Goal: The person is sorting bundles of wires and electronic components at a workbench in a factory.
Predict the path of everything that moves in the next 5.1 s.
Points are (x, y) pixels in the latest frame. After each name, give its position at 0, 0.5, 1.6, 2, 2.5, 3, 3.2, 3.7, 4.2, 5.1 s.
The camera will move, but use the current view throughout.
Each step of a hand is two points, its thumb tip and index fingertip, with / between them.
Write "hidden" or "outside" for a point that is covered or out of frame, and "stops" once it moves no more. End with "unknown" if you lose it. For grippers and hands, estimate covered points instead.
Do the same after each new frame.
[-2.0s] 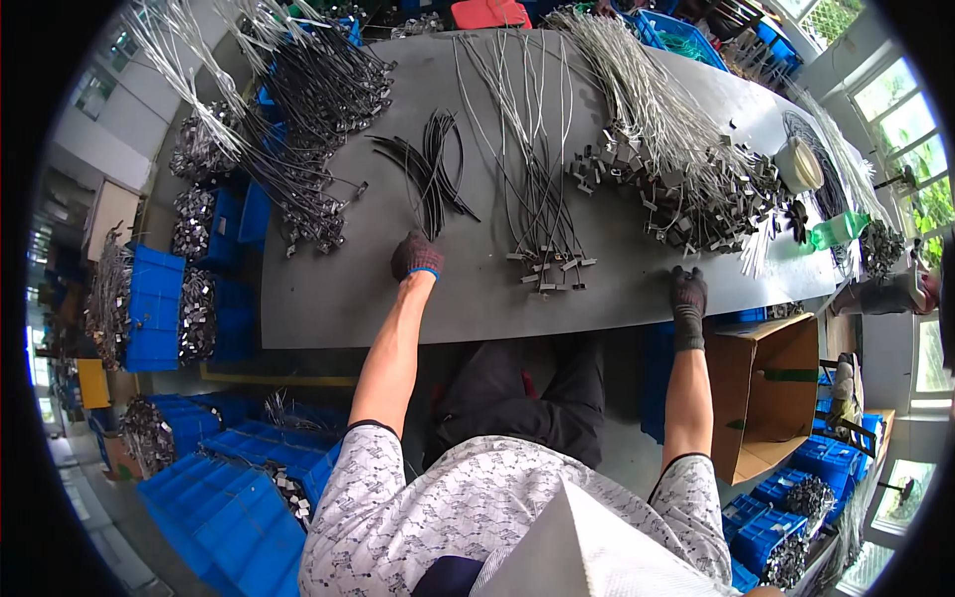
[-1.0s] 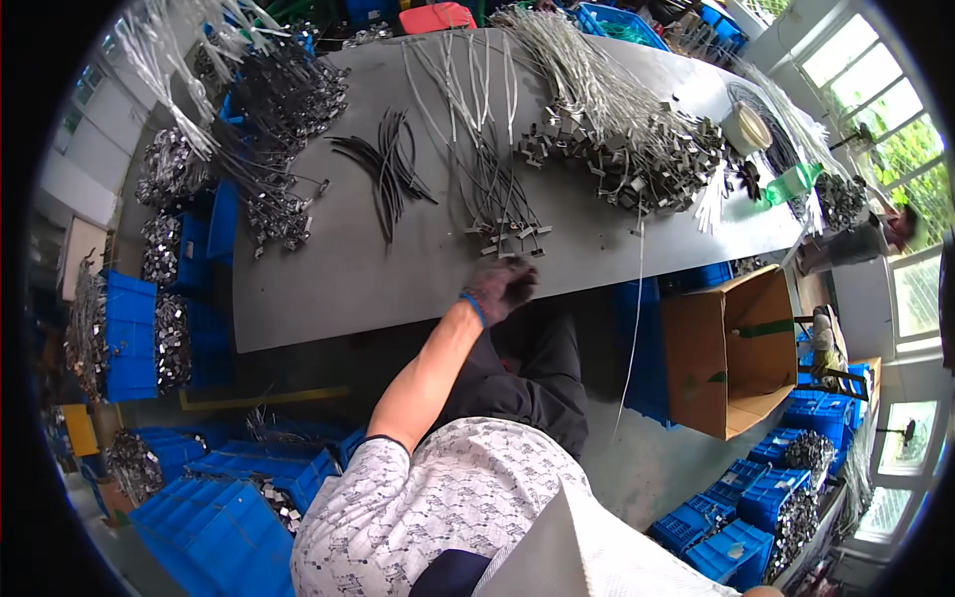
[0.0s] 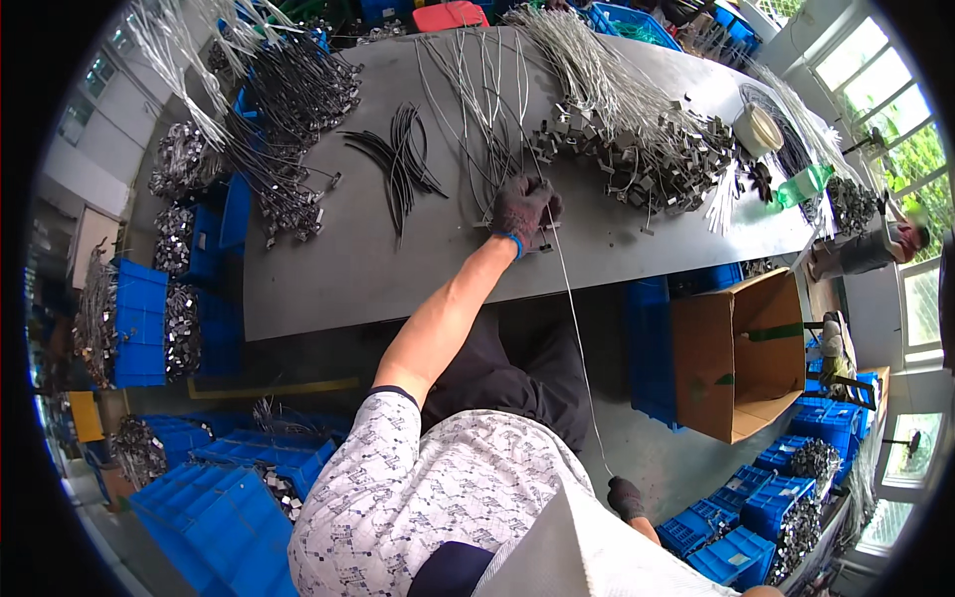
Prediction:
silver wire with metal bracket: (571, 306) (537, 162) hidden hidden hidden hidden hidden hidden hidden hidden
silver wire with metal bracket: hidden hidden (622, 209) (628, 237) (621, 323) (607, 324) (592, 319) (579, 304) (523, 167) (505, 214)
thin black sleeve: (515, 119) (549, 209) hidden hidden hidden hidden hidden hidden hidden hidden
thin black sleeve: hidden hidden (355, 206) (410, 210) (589, 254) (556, 112) (521, 90) (551, 156) (490, 66) (437, 139)
left hand: (552, 181)/(554, 190) (576, 282)/(572, 281) (400, 241)/(394, 248) (430, 244)/(432, 248) (598, 277)/(596, 279) (615, 188)/(616, 194) (589, 166)/(590, 173) (579, 226)/(579, 234) (532, 210)/(540, 220) (497, 184)/(498, 192)
right hand: (613, 488)/(611, 481) (595, 284)/(598, 270) (620, 239)/(628, 254) (610, 369)/(611, 373) (585, 496)/(587, 494) (591, 508)/(590, 506) (595, 497)/(595, 496) (599, 481)/(599, 479) (564, 285)/(554, 285) (577, 340)/(568, 348)

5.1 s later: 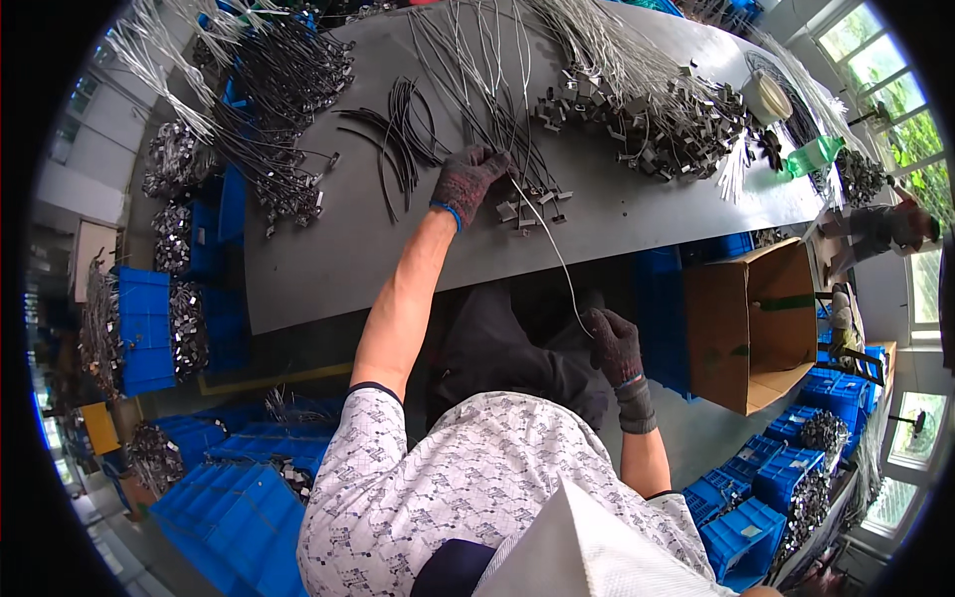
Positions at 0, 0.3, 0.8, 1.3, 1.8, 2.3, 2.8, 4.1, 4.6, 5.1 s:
silver wire with metal bracket: (516, 187) (518, 197) (547, 137) (511, 99) hidden hidden hidden hidden hidden hidden
silver wire with metal bracket: hidden hidden hidden hidden hidden hidden (659, 173) (592, 272) (558, 116) hidden
thin black sleeve: (440, 112) (427, 93) (563, 176) (524, 142) hidden hidden hidden hidden hidden hidden
thin black sleeve: hidden hidden hidden hidden hidden hidden (430, 188) (550, 89) (589, 177) hidden
left hand: (507, 156)/(508, 164) (502, 157)/(503, 163) (583, 227)/(583, 224) (547, 192)/(540, 199) (397, 208)/(377, 209) (405, 204)/(396, 207) (415, 238)/(420, 240) (590, 145)/(591, 152) (609, 271)/(607, 269) (451, 201)/(441, 200)
right hand: (595, 316)/(586, 324) (593, 330)/(585, 335) (610, 272)/(586, 273) (609, 196)/(613, 190) (626, 172)/(634, 178) (647, 180)/(653, 188) (640, 288)/(637, 276) (620, 464)/(618, 460) (620, 282)/(618, 269) (599, 182)/(602, 181)

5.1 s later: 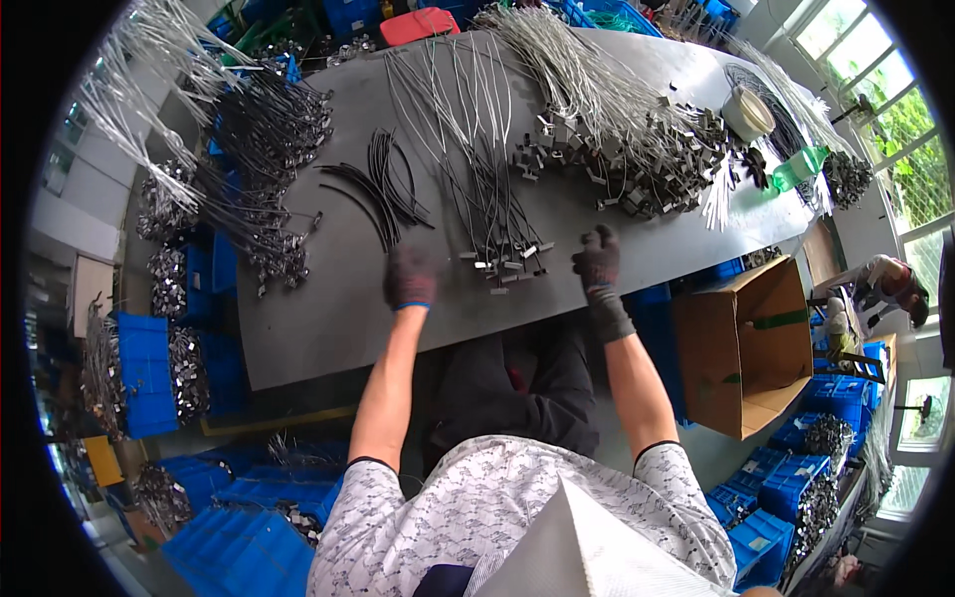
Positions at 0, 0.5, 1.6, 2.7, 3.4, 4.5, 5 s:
silver wire with metal bracket: hidden hidden (626, 329) (577, 259) (518, 164) hidden hidden
silver wire with metal bracket: hidden hidden hidden hidden hidden (604, 192) (626, 236)
thin black sleeve: hidden hidden (590, 259) (564, 209) (525, 217) hidden hidden
left hand: (441, 256)/(431, 256) (382, 262)/(376, 265) (626, 315)/(625, 317) (596, 293)/(592, 291) (529, 284)/(536, 282) (403, 195)/(399, 195) (437, 218)/(441, 225)
right hand: (589, 230)/(592, 228) (606, 206)/(607, 213) (605, 510)/(602, 499) (612, 434)/(612, 427) (552, 268)/(558, 255) (598, 344)/(595, 343) (623, 360)/(629, 351)

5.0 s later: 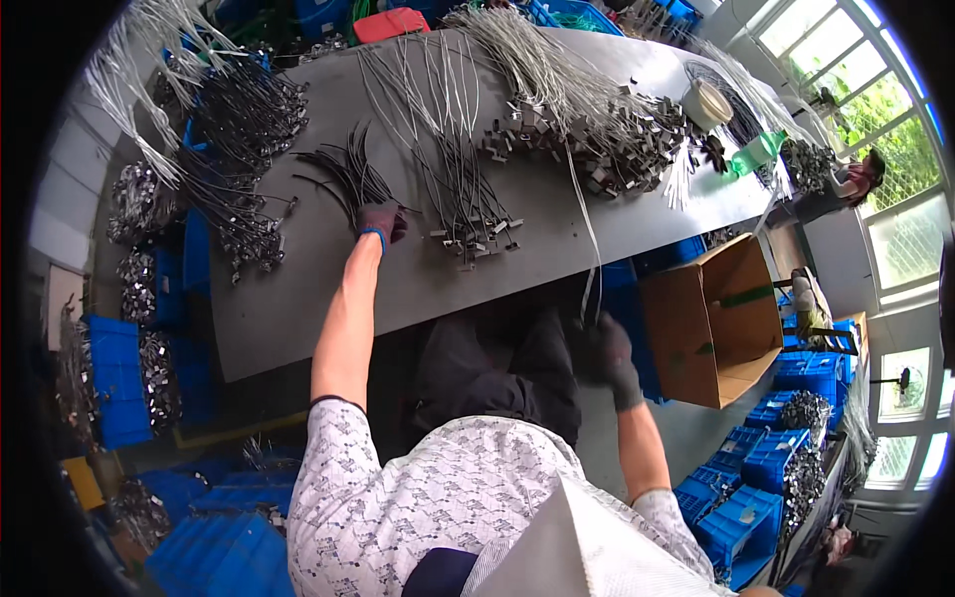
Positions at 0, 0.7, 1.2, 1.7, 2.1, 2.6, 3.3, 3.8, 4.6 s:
silver wire with metal bracket: (582, 209) (603, 290) (565, 337) (562, 296) (552, 292) (525, 214) hidden hidden hidden
silver wire with metal bracket: hidden (574, 164) (574, 164) (574, 164) (574, 164) (574, 164) (574, 164) (572, 173) (565, 305)
thin black sleeve: hidden (437, 205) (553, 252) (426, 105) (471, 112) (522, 209) hidden hidden hidden
left hand: (396, 204)/(400, 210) (438, 239)/(439, 236) (581, 289)/(580, 290) (511, 154)/(519, 161) (493, 158)/(491, 161) (564, 268)/(562, 265) (354, 224)/(338, 231) (361, 228)/(357, 232) (460, 239)/(462, 233)
right hand: (590, 328)/(594, 320) (619, 456)/(621, 455) (575, 500)/(573, 495) (586, 479)/(585, 477) (596, 472)/(594, 466) (586, 344)/(583, 337) (596, 279)/(614, 268) (556, 303)/(554, 305) (601, 471)/(598, 465)

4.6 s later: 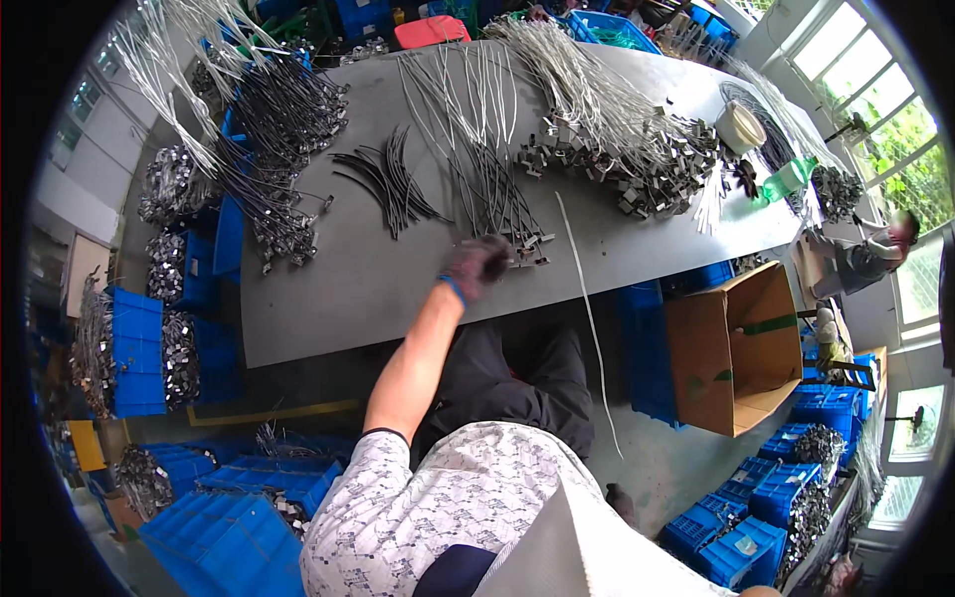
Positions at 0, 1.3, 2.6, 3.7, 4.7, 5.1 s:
silver wire with metal bracket: (592, 325) (572, 230) hidden hidden hidden hidden
silver wire with metal bracket: hidden hidden hidden (641, 196) (603, 291) (578, 321)
thin black sleeve: (485, 209) (562, 197) hidden hidden hidden hidden
thin black sleeve: hidden hidden hidden (417, 194) (556, 242) (453, 151)
left hand: (496, 251)/(498, 246) (587, 263)/(580, 270) (492, 226)/(488, 235) (431, 245)/(431, 247) (593, 274)/(591, 274) (526, 177)/(532, 182)
right hand: (611, 493)/(609, 487) (595, 372)/(595, 365) (602, 168)/(590, 166) (620, 306)/(615, 304) (618, 475)/(613, 469) (628, 480)/(626, 472)

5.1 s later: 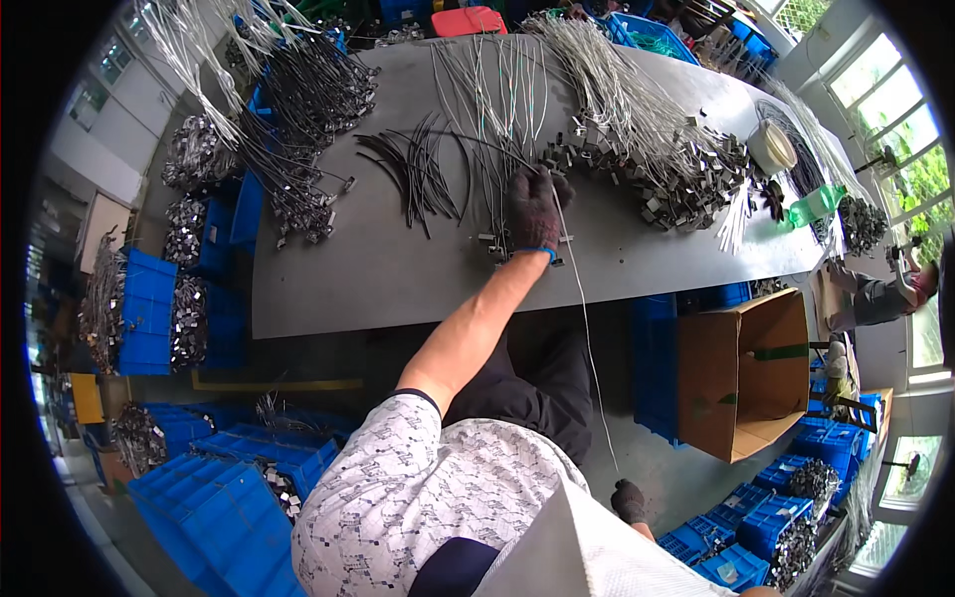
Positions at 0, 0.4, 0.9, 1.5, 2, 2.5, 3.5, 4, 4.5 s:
silver wire with metal bracket: (586, 325) (580, 325) (597, 268) (571, 174) hidden hidden hidden hidden hidden
thin black sleeve: (475, 140) (471, 144) (593, 224) (580, 221) hidden hidden hidden hidden hidden
bundle of black-sleeved wires: (504, 149) (504, 149) (504, 149) (504, 149) (504, 149) (505, 150) (542, 200) (572, 184) (469, 97)
left hand: (547, 173)/(553, 179) (531, 169)/(534, 174) (595, 296)/(592, 297) (585, 281)/(579, 282) (494, 193)/(489, 194) (482, 214)/(480, 214) (549, 196)/(559, 204) (584, 125)/(582, 145) (531, 46)/(526, 41)
right hand: (619, 490)/(618, 482) (618, 498)/(619, 490) (619, 467)/(616, 461) (583, 305)/(599, 280) (563, 230)/(566, 223) (526, 187)/(544, 185) (569, 275)/(576, 278) (590, 285)/(594, 277) (625, 236)/(639, 222)

